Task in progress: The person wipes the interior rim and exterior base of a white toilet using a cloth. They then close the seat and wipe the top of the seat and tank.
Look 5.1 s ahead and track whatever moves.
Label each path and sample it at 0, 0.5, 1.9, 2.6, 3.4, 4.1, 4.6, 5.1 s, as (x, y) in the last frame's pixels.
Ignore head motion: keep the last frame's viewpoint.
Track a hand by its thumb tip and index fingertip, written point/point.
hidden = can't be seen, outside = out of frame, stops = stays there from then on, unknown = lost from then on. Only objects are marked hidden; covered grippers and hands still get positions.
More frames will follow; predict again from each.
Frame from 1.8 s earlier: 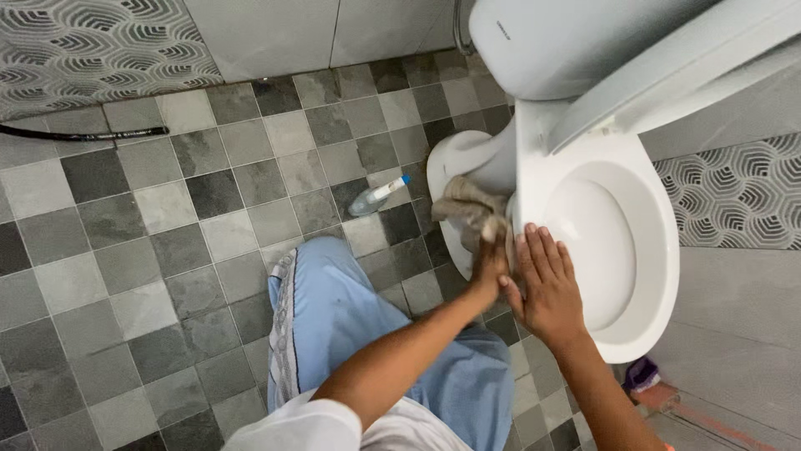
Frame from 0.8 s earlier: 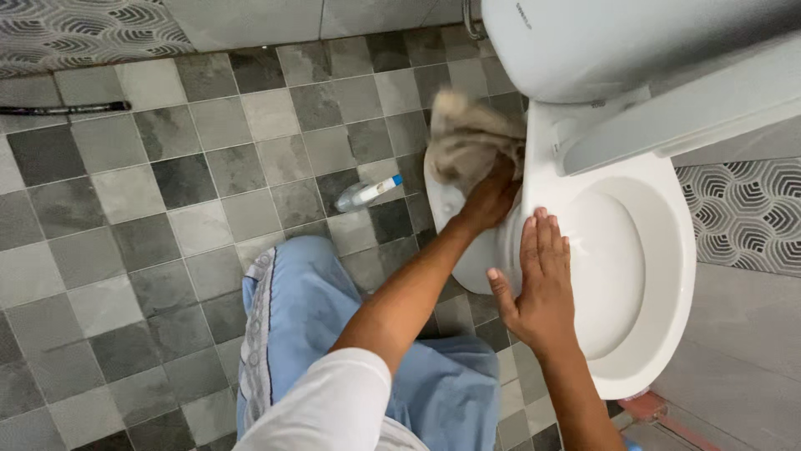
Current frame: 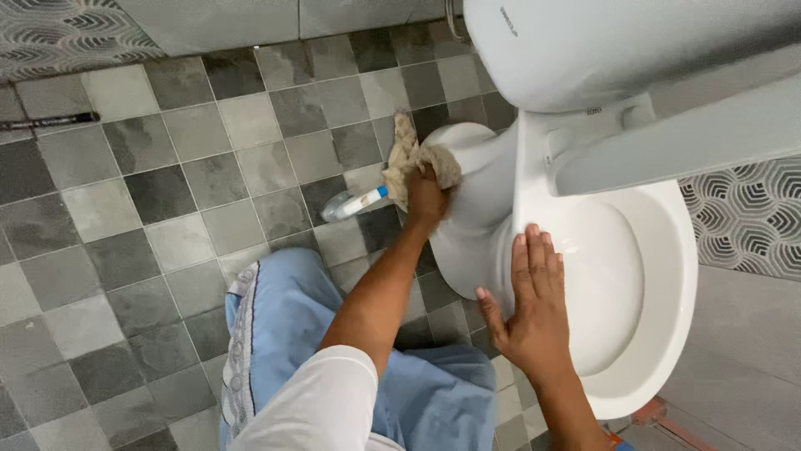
beige cleaning cloth: (411, 160) (490, 157) (419, 162) (469, 126) (428, 210) (427, 204) (403, 253) (406, 247)
left hand: (453, 177)/(450, 169) (501, 164)/(502, 150) (470, 157)/(464, 156) (475, 125)/(468, 112) (434, 230)/(440, 212) (442, 223)/(443, 210) (443, 254)/(449, 244) (463, 263)/(461, 238)

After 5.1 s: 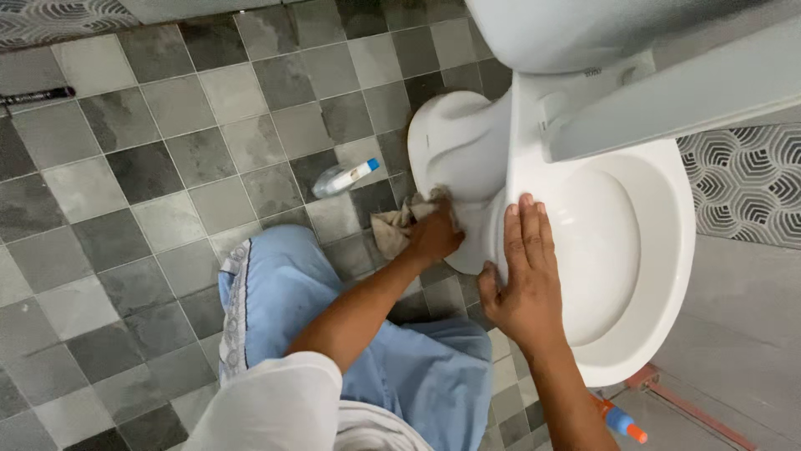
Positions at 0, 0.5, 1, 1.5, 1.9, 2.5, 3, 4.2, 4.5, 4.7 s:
beige cleaning cloth: (400, 225) (433, 269) (423, 239) (411, 254) (405, 252) (417, 259) (414, 265) (415, 261) stops
left hand: (459, 239)/(456, 214) (451, 268)/(443, 257) (456, 228)/(447, 193) (447, 228)/(440, 192) (446, 218)/(440, 185) (435, 229)/(431, 200) (422, 212)/(433, 189) (431, 226)/(431, 202) (430, 212)/(428, 190) (436, 219)/(440, 196)
right hand: (492, 268)/(510, 208) (495, 268)/(512, 209) (495, 267)/(508, 207) (493, 264)/(509, 203) (494, 262)/(507, 201) (492, 264)/(504, 202) (490, 263)/(502, 200) (489, 260)/(501, 197) stops

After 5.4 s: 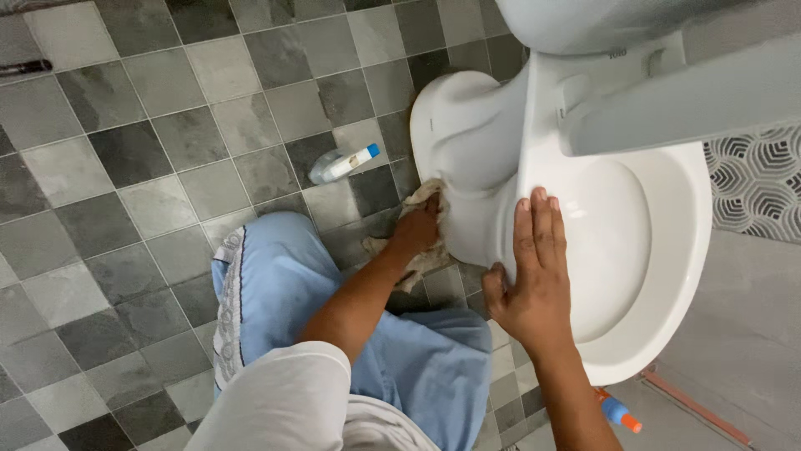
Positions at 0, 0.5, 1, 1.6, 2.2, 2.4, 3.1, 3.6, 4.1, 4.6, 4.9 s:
beige cleaning cloth: (418, 248) (420, 248) (403, 196) (399, 192) (389, 218) (391, 215) (388, 211) (386, 200) (398, 209) (401, 202) (407, 197)
left hand: (432, 221)/(437, 193) (424, 207)/(424, 179) (465, 174)/(447, 137) (455, 188)/(450, 140) (442, 217)/(433, 177) (450, 208)/(448, 165) (440, 212)/(424, 164) (433, 179)/(424, 126) (471, 221)/(476, 167) (469, 216)/(478, 167) (472, 210)/(479, 162)
right hand: (504, 266)/(523, 199) (505, 266)/(524, 200) (506, 262)/(522, 197) (506, 267)/(524, 199) (506, 262)/(526, 194) (507, 259)/(528, 192) (510, 255)/(530, 187) (508, 254)/(527, 184) (508, 256)/(528, 189) (509, 256)/(532, 188) (520, 252)/(546, 187)

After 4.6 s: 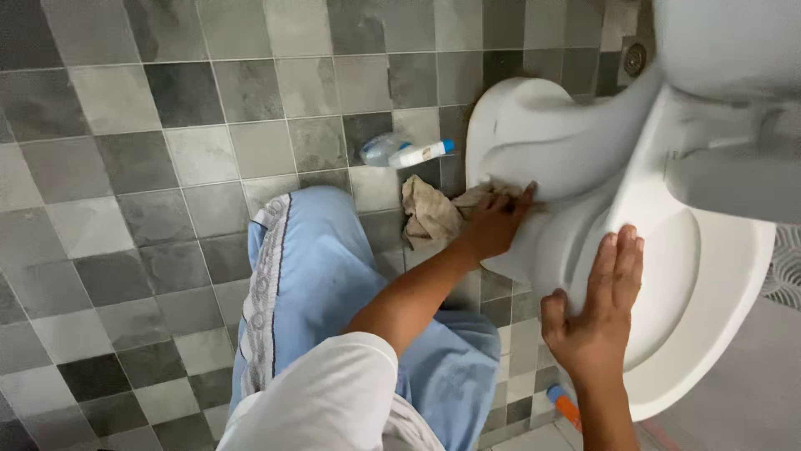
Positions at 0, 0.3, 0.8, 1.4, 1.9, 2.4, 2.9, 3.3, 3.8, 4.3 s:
beige cleaning cloth: (438, 212) (444, 208) (455, 211) (470, 201) (468, 196) (470, 192) (467, 198) (464, 204) (454, 207) (463, 203)
left hand: (503, 238)/(524, 192) (507, 232)/(525, 188) (550, 232)/(530, 177) (539, 228)/(539, 167) (523, 216)/(538, 176) (513, 227)/(514, 213) (543, 225)/(544, 218) (539, 239)/(539, 236) (508, 239)/(508, 223) (525, 233)/(516, 225)
right hand: (563, 295)/(609, 235) (574, 293)/(622, 236) (575, 293)/(625, 235) (574, 294)/(626, 238) (575, 291)/(628, 235) (577, 297)/(631, 242) (572, 293)/(622, 235) (564, 300)/(616, 240) (563, 304)/(614, 244) (568, 298)/(618, 238)

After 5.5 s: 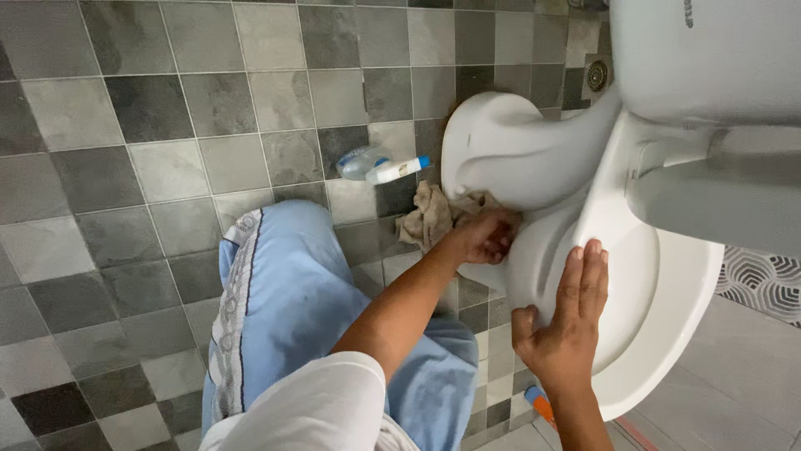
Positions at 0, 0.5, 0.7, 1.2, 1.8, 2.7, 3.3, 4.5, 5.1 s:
beige cleaning cloth: (433, 215) (432, 213) (432, 212) (434, 211) (439, 212) (450, 204) (453, 196) (474, 182) (462, 179)
left hand: (522, 218)/(510, 231) (518, 210)/(510, 229) (522, 211)/(513, 228) (521, 209)/(514, 230) (523, 193)/(526, 227) (506, 198)/(509, 220) (533, 219)/(527, 217) (544, 196)/(547, 183) (572, 194)/(558, 142)
right hand: (535, 308)/(579, 247) (534, 307)/(576, 248) (533, 307)/(576, 245) (536, 303)/(579, 242) (539, 305)/(581, 244) (550, 301)/(597, 239) (558, 300)/(609, 240) (561, 303)/(608, 247) (554, 307)/(603, 248)

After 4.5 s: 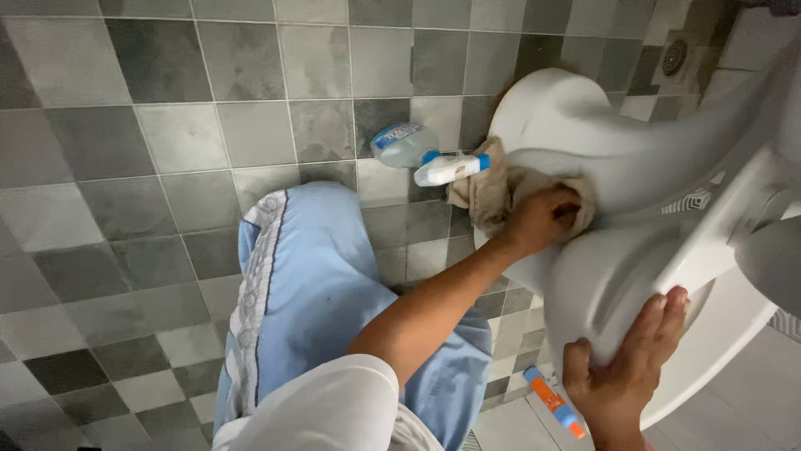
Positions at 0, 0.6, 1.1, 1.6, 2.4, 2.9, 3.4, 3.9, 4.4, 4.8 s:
beige cleaning cloth: (503, 190) (492, 189) (509, 179) (505, 189) (514, 187) (504, 190) (499, 199) (649, 174) (663, 162) (552, 268)
left hand: (577, 214)/(582, 201) (612, 220)/(607, 162) (678, 165)/(638, 102) (662, 183)/(632, 114) (668, 180)/(668, 118) (637, 193)/(617, 192) (647, 176)/(659, 180) (645, 186)/(658, 184) (708, 161)/(647, 173) (648, 308)/(604, 278)
right hand: (590, 342)/(659, 297) (583, 347)/(652, 296) (579, 348)/(646, 299) (578, 346)/(643, 292) (577, 347)/(640, 291) (578, 347)/(644, 294) (579, 354)/(644, 298) (584, 367)/(653, 319) (580, 385)/(654, 339) (574, 394)/(663, 365)

